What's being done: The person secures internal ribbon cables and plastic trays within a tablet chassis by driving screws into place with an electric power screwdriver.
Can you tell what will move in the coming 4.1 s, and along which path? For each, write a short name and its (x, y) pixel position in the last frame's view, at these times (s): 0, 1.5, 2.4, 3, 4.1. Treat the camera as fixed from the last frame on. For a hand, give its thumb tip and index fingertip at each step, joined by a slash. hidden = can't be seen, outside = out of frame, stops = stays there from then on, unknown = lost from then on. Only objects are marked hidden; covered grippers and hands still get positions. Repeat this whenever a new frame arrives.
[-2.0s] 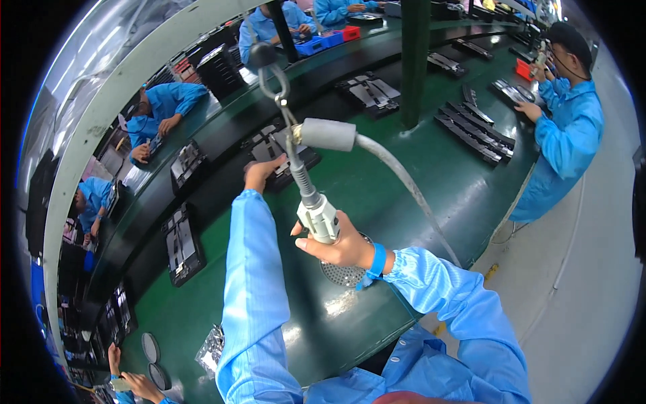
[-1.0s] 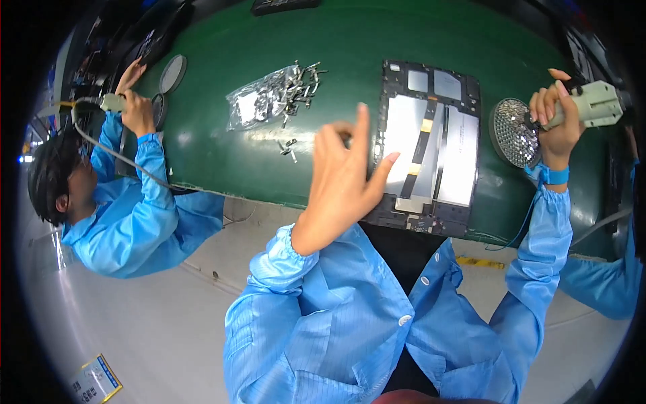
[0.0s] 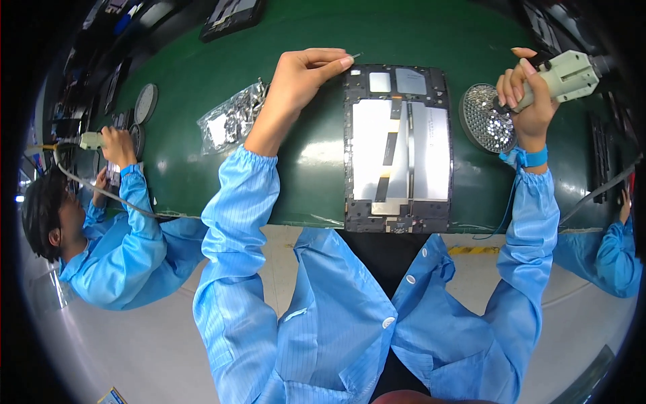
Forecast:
white electric screwdriver: (560, 81) (512, 39) (422, 25) (410, 21) (411, 30)
open black tablet chassis: (397, 148) (416, 178) (394, 182) (383, 182) (383, 184)
small ribbon cable piece: (354, 57) (379, 91) (370, 100) stops
left hand: (351, 62)/(351, 56) (376, 92)/(375, 92) (373, 98)/(381, 94) (369, 99)/(374, 101) (369, 97)/(367, 102)
right hand: (528, 66)/(513, 49) (461, 34)/(426, 26) (378, 27)/(356, 31) (365, 22)/(347, 26) (352, 27)/(355, 39)

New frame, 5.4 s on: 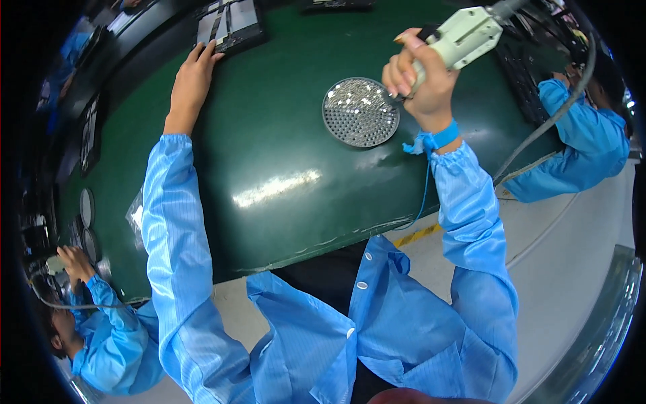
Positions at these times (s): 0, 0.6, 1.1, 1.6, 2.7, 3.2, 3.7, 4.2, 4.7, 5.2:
white electric screwdriver: (459, 42) (409, 56) (405, 60) (402, 59) (413, 38) (399, 42) (428, 39) (428, 43) (426, 39) (425, 39)
open black tablet chassis: (228, 22) (128, 126) stops
open black tablet chassis: (338, 4) (338, 4) (338, 4) (338, 4) (338, 4) outside (237, 97) (259, 198) (272, 188) (272, 188)
small ribbon cable piece: hidden hidden hidden hidden hidden hidden hidden (178, 262) (173, 235) (183, 145)
left hand: (220, 56)/(216, 42) (243, 111)/(238, 108) (244, 111)/(238, 109) (243, 110)/(238, 108) outside/(233, 14) outside/(219, 14) (199, 115)/(191, 103) (237, 235)/(219, 215) (175, 228)/(170, 225) (183, 151)/(190, 146)
right hand: (413, 38)/(399, 37) (351, 76)/(344, 74) (354, 76)/(346, 80) (345, 78)/(345, 82) (361, 58)/(344, 41) (347, 65)/(334, 49) (372, 55)/(361, 43) (387, 52)/(359, 35) (385, 52)/(356, 33) (382, 51)/(357, 35)

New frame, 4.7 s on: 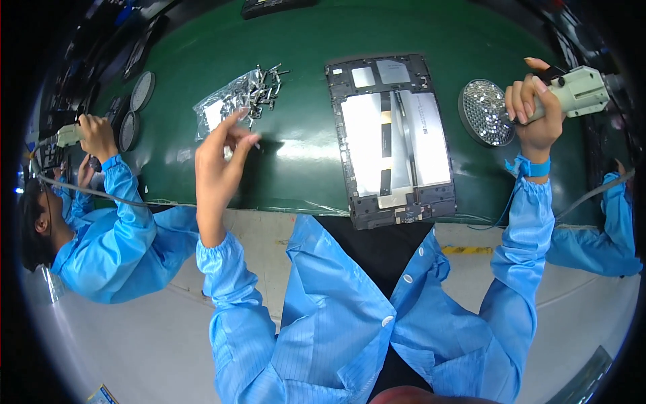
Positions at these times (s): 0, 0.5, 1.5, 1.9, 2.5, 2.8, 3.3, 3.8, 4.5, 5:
white electric screwdriver: (573, 95) (571, 94) (575, 93) (566, 87) (443, 9) (425, 6) (419, 14) (405, 12) (414, 13) (523, 18)
open black tablet chassis: (391, 139) (391, 139) (392, 138) (405, 150) (413, 174) (407, 174) (398, 171) (393, 170) (394, 175) (413, 177)
small ribbon cable piece: (254, 142) (318, 54) (344, 57) (360, 66) (370, 92) (369, 93) (364, 94) (364, 95) (366, 95) hidden
left hand: (256, 137)/(252, 131) (310, 60)/(315, 60) (337, 61)/(341, 59) (356, 68)/(355, 69) (367, 95)/(374, 93) (371, 92)/(374, 90) (370, 91)/(375, 90) (370, 90)/(372, 93) (371, 93)/(379, 87) (382, 100)/(381, 84)
right hand: (543, 84)/(524, 55) (541, 82)/(523, 55) (541, 82)/(523, 69) (529, 77)/(505, 46) (390, 24)/(354, 16) (392, 24)/(349, 19) (377, 21)/(353, 18) (361, 12)/(361, 37) (354, 19)/(353, 29) (503, 22)/(486, 15)

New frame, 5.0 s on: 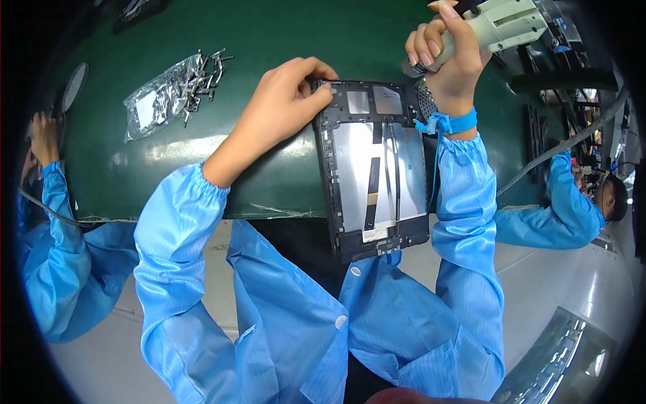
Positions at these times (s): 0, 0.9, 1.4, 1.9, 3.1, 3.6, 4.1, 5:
white electric screwdriver: (502, 27) (543, 82) (542, 104) (510, 95) (510, 97) (511, 97) (509, 96) (501, 87)
open black tablet chassis: (373, 170) (368, 159) outside outside outside stops
left hand: (333, 93)/(332, 77) (365, 250)/(375, 196) (316, 33)/(317, 2) outside (320, 59)/(325, 43) (321, 59)/(327, 45) (321, 61)/(326, 46) outside
right hand: (481, 27)/(465, 19) (511, 56)/(504, 50) (514, 81)/(508, 76) (469, 87)/(460, 78) (469, 85)/(454, 78) (469, 85)/(451, 72) (469, 86)/(447, 58) (468, 78)/(460, 60)

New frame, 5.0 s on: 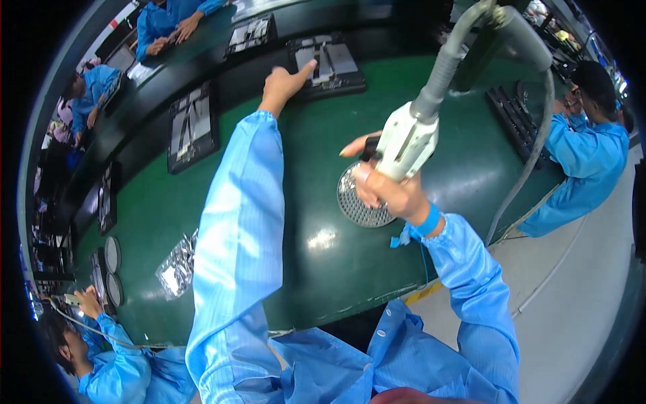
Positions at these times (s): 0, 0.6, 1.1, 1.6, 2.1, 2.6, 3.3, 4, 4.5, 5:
white electric screwdriver: (406, 143) (397, 145) (426, 131) (426, 132) (427, 134) (424, 137) (423, 139) (422, 141) (428, 137) (358, 160)
open black tablet chassis: (325, 66) (299, 61) (289, 226) (306, 258) (306, 258) (306, 258) (306, 258) (306, 258) (306, 257) (315, 282)
small ribbon cable piece: hidden hidden hidden hidden hidden hidden (175, 259) (256, 188) (259, 188) (263, 227)
left hand: (317, 67)/(283, 76) (284, 51)/(263, 42) (266, 244)/(239, 214) (203, 277)/(196, 281) (196, 280)/(193, 281) (210, 260)/(200, 263) (179, 261)/(175, 260) (250, 193)/(250, 182) (254, 195)/(256, 190) (258, 232)/(264, 224)
right hand: (360, 169)/(350, 150) (356, 174)/(350, 151) (381, 152)/(368, 134) (389, 147)/(368, 127) (389, 149)/(368, 129) (387, 151)/(366, 133) unknown

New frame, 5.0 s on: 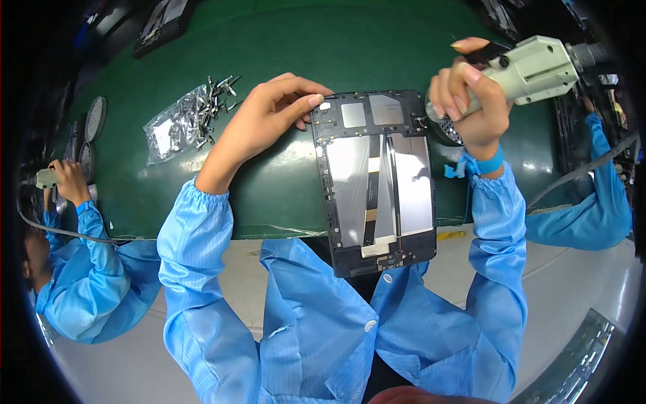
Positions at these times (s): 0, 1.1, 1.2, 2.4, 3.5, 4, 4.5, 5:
white electric screwdriver: (525, 74) (379, 2) (379, 3) (360, 4) (561, 82) (538, 94) (532, 103) (533, 106)
open black tablet chassis: (374, 182) (358, 183) (358, 184) (342, 184) (405, 53) outside (437, 4) (437, 4)
left hand: (322, 99)/(328, 95) (321, 99)/(328, 100) (321, 99)/(328, 99) (318, 93)/(320, 105) (344, 110)/(327, 69) outside (304, 76)/(329, 64) (300, 78)/(329, 69)
right hand: (470, 67)/(456, 40) (322, 23)/(302, 21) (323, 22)/(302, 21) (301, 16)/(305, 36) (529, 57)/(519, 54) (498, 86)/(495, 83) (488, 90)/(478, 84) (487, 91)/(475, 85)

